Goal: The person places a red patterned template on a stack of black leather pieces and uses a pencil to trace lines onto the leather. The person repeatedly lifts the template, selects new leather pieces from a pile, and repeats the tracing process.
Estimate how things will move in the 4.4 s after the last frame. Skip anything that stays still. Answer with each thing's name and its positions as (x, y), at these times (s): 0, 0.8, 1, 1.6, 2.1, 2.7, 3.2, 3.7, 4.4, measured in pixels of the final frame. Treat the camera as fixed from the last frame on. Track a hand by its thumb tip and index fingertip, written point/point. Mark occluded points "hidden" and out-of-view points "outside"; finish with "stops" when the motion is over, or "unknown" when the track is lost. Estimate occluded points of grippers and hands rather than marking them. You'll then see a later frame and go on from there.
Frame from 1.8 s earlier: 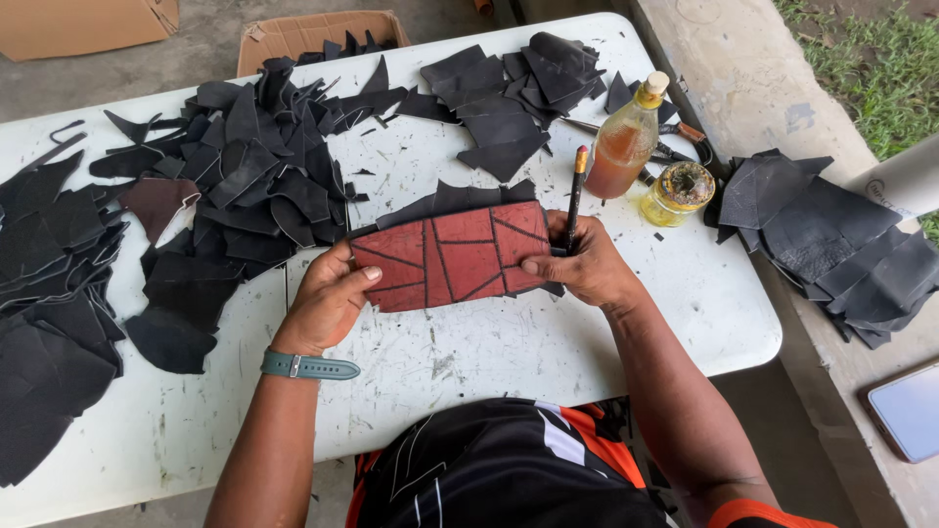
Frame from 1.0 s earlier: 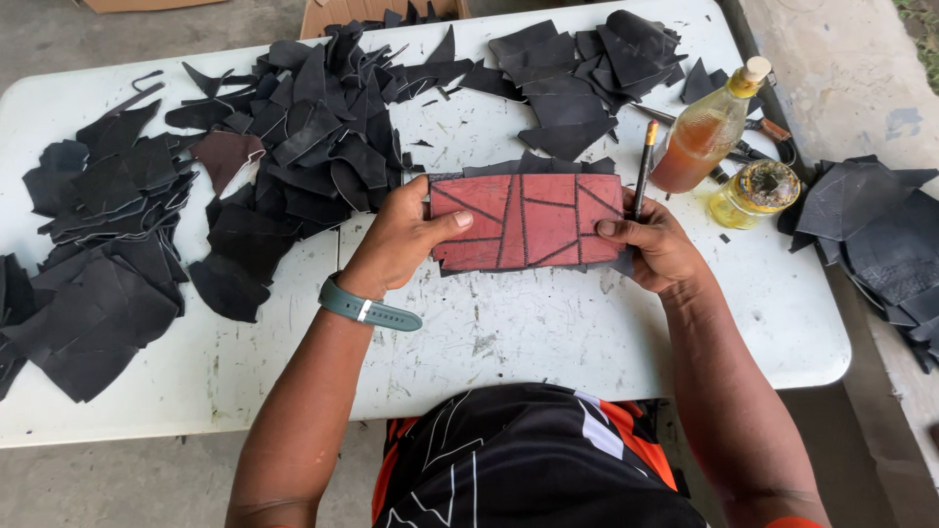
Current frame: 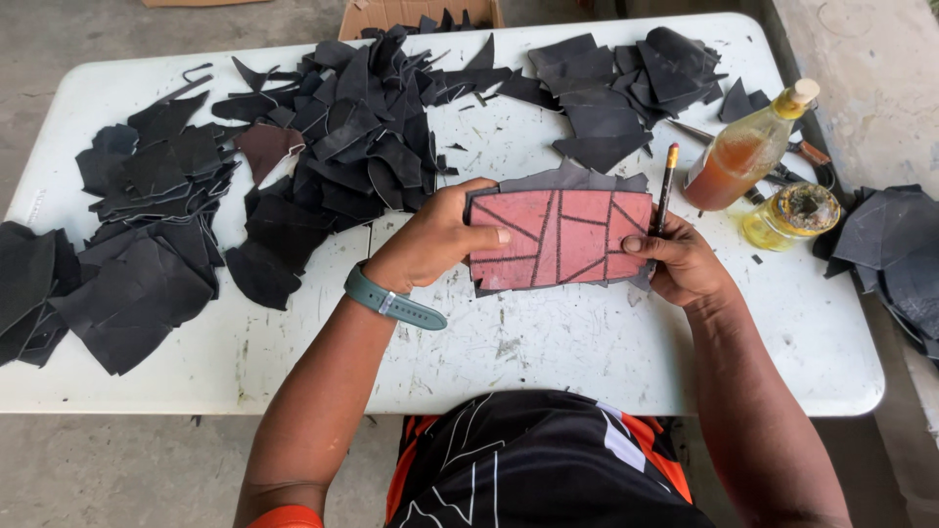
red patterned template: (560, 238) (542, 220) (540, 219) (544, 216) (548, 227) (559, 219) (549, 221) (536, 265) (642, 290)
black leather patchwork panel: (562, 229) (541, 206) (539, 205) (541, 208) (549, 220) (562, 204) (548, 207) (535, 260) (643, 293)
black pencil with eraser: (663, 198) (680, 200) (684, 201) (672, 189) (661, 193) (664, 197) (681, 209) (667, 192) (741, 251)
left hand: (504, 240)/(513, 200) (473, 220)/(484, 180) (470, 223)/(483, 181) (472, 224)/(484, 187) (485, 227)/(494, 192) (504, 220)/(515, 198) (475, 215)/(486, 189) (473, 248)/(484, 227) (491, 246)/(494, 236)
right hand: (631, 247)/(622, 219) (617, 249)/(612, 216) (618, 251)/(614, 218) (640, 211)/(619, 211) (624, 225)/(615, 224) (634, 219)/(625, 217) (633, 237)/(630, 231) (608, 247)/(644, 198) (703, 283)/(705, 275)

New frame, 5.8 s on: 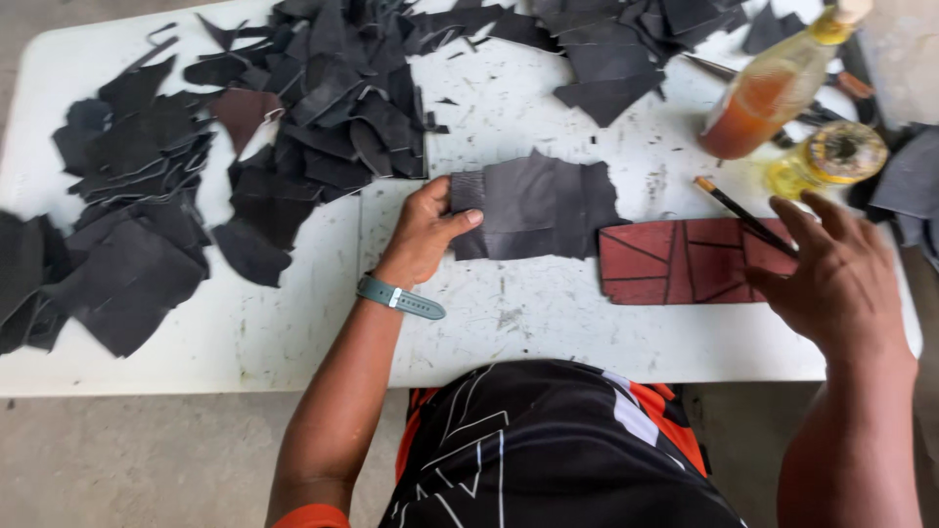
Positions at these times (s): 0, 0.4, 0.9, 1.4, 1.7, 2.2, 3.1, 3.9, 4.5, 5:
black leather patchwork panel: (533, 210) (527, 237) (528, 231) (530, 231) (546, 217) (612, 151) (619, 118) (613, 124) (627, 174) (565, 212)
left hand: (477, 217)/(478, 189) (480, 215)/(486, 194) (478, 198)/(483, 183) (484, 192)/(488, 180) (496, 175)/(494, 159) (504, 150)/(511, 124) (521, 169)/(518, 124) (523, 215)/(518, 128) (532, 214)/(523, 158) (511, 216)/(486, 157)
right hand: (741, 270)/(774, 195) (498, 229)/(489, 159) (499, 194)/(497, 181) (501, 193)/(498, 183) (504, 170)/(507, 155) (560, 203)/(544, 182) (564, 176)/(577, 140) (571, 200)/(571, 179) (557, 214)/(562, 199) (540, 330)/(529, 320)

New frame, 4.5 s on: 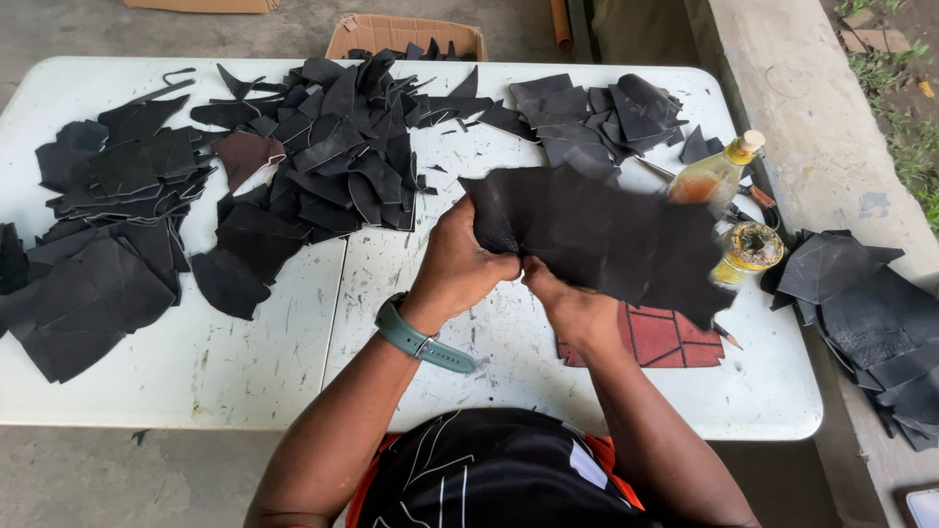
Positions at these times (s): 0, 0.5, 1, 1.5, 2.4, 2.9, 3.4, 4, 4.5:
red patterned template: (640, 333) (640, 333) (640, 333) (640, 333) (640, 333) (640, 333) (640, 333) (640, 333) (630, 362)
black leather patchwork panel: (594, 239) (538, 269) (536, 274) (534, 268) (534, 274) (535, 268) (547, 279) (482, 263) (492, 273)
black pencil with eraser: (693, 308) (693, 308) (693, 308) (693, 308) (693, 308) (693, 308) (693, 308) (693, 295) (716, 331)
left hand: (514, 264)/(510, 217) (491, 268)/(473, 215) (468, 292)/(470, 247) (472, 302)/(467, 245) (474, 303)/(470, 249) (475, 305)/(470, 248) (490, 285)/(466, 244) (425, 254)/(433, 243) (426, 250)/(439, 241)
right hand: (535, 267)/(540, 255) (511, 373)/(500, 365) (478, 261)/(480, 263) (493, 291)/(491, 293) (509, 312)/(505, 313) (495, 253)/(490, 252) (626, 354)/(642, 287) (676, 295)/(668, 273) (686, 359)/(704, 334)

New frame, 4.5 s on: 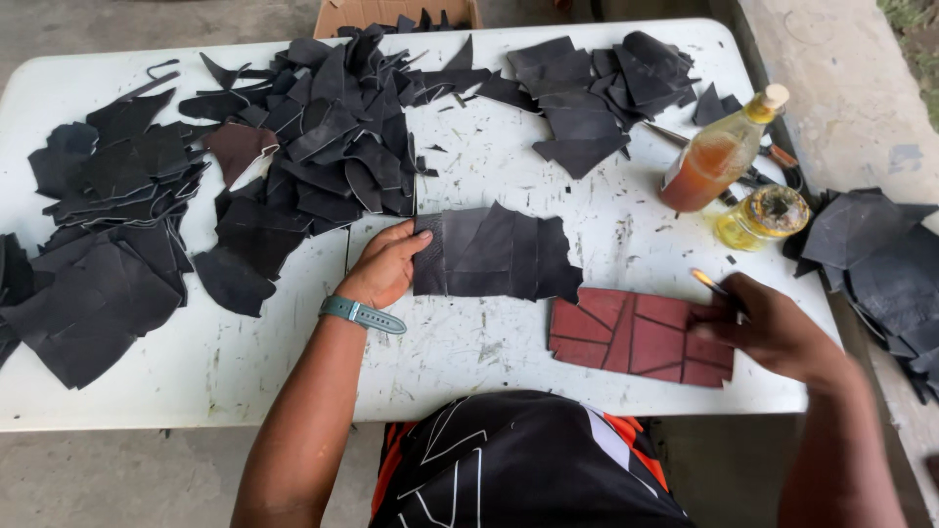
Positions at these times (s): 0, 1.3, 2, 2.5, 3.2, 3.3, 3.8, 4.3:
red patterned template: (641, 337) (515, 228) (549, 219) (555, 221) (545, 225) (545, 222) (553, 220) (567, 225)
black leather patchwork panel: (496, 254) (514, 224) (551, 213) (558, 210) (543, 211) (543, 208) (551, 213) (566, 217)
black pencil with eraser: (731, 302) (638, 210) (654, 216) (664, 215) (682, 230) (686, 229) (687, 205) (693, 228)
left hand: (427, 233)/(439, 224) (436, 229)/(447, 200) (473, 220)/(487, 205) (482, 225)/(494, 205) (458, 214)/(470, 186) (459, 215)/(471, 187) (466, 217)/(480, 197) (479, 217)/(495, 199)
right hand: (700, 332)/(718, 305) (593, 234)/(593, 217) (623, 224)/(618, 220) (636, 217)/(636, 221) (632, 252)/(633, 223) (627, 252)/(628, 228) (639, 224)/(637, 201) (656, 226)/(645, 207)

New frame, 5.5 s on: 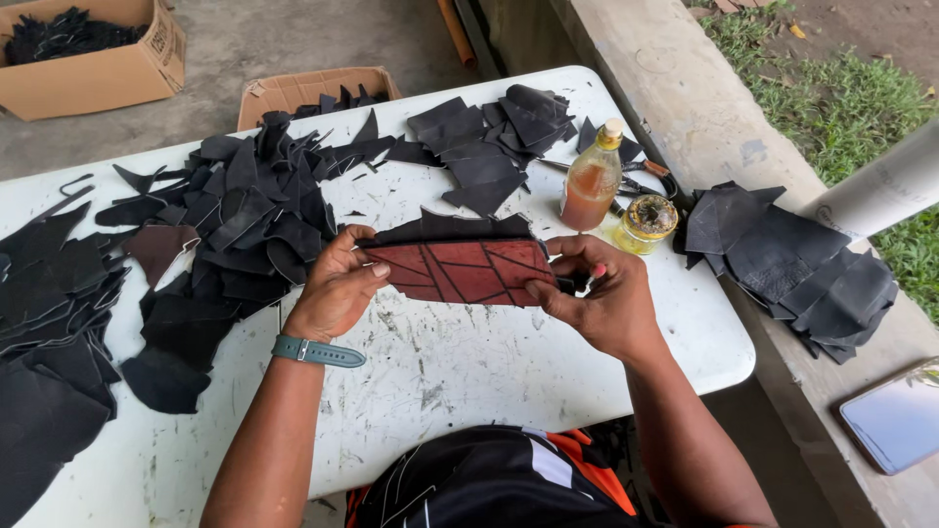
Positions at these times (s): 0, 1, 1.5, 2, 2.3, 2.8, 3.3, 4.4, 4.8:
red patterned template: (459, 271) (456, 293) (467, 317) stops
black leather patchwork panel: (459, 252) (459, 285) (470, 313) stops
black pencil with eraser: (584, 282) (572, 258) (556, 292) (566, 293) (564, 291) stops
left hand: (384, 268)/(379, 238) (378, 302)/(380, 263) (409, 326)/(396, 295) (413, 328)/(397, 298) (412, 331)/(396, 299) (412, 336)/(397, 300) (414, 345)/(398, 299) (414, 350)/(403, 305) (414, 343)/(403, 296)
right hand: (532, 286)/(541, 251) (533, 287)/(537, 257) (536, 320)/(551, 293) (544, 321)/(557, 293) (541, 317)/(553, 292) stops

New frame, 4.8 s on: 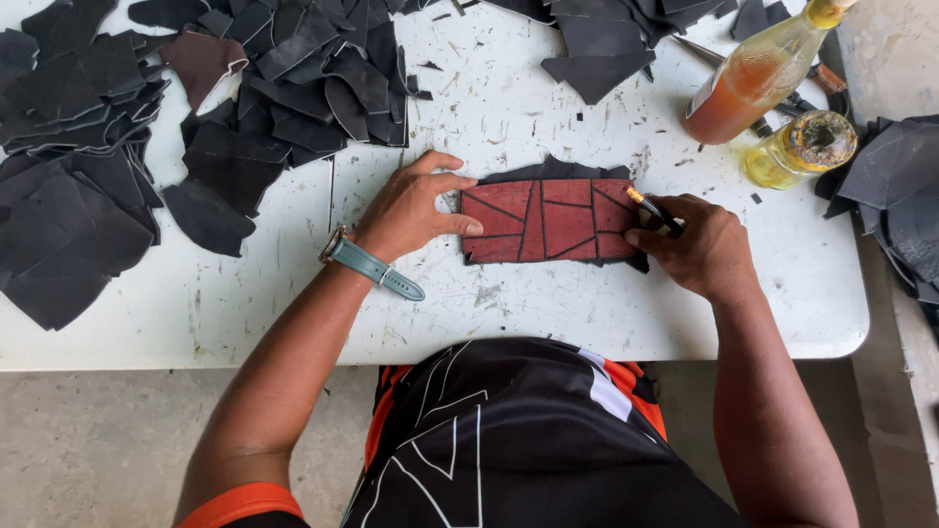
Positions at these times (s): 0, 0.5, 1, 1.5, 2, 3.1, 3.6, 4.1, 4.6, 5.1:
red patterned template: (550, 220) (529, 220) stops
black leather patchwork panel: (553, 214) (533, 214) stops
black pencil with eraser: (657, 213) (787, 143) (557, 156) (483, 135) (607, 128) (448, 132) (445, 135) (498, 123) (652, 118) (488, 126)
left hand: (479, 233)/(475, 175) (494, 231)/(536, 215) (565, 285)/(556, 221) (558, 256)/(572, 211) (561, 259)/(567, 214) (570, 253)/(555, 237) (573, 253)/(553, 244) (561, 248)/(575, 205) (567, 248)/(577, 204) (571, 248)/(583, 210)
right hand: (630, 238)/(649, 206) (749, 165)/(739, 155) (505, 179)/(514, 167) (457, 179)/(462, 170) (566, 170)/(575, 166) (439, 177)/(453, 166) (440, 179)/(449, 169) (482, 170)/(491, 167) (621, 154)/(627, 152) (485, 170)/(488, 156)

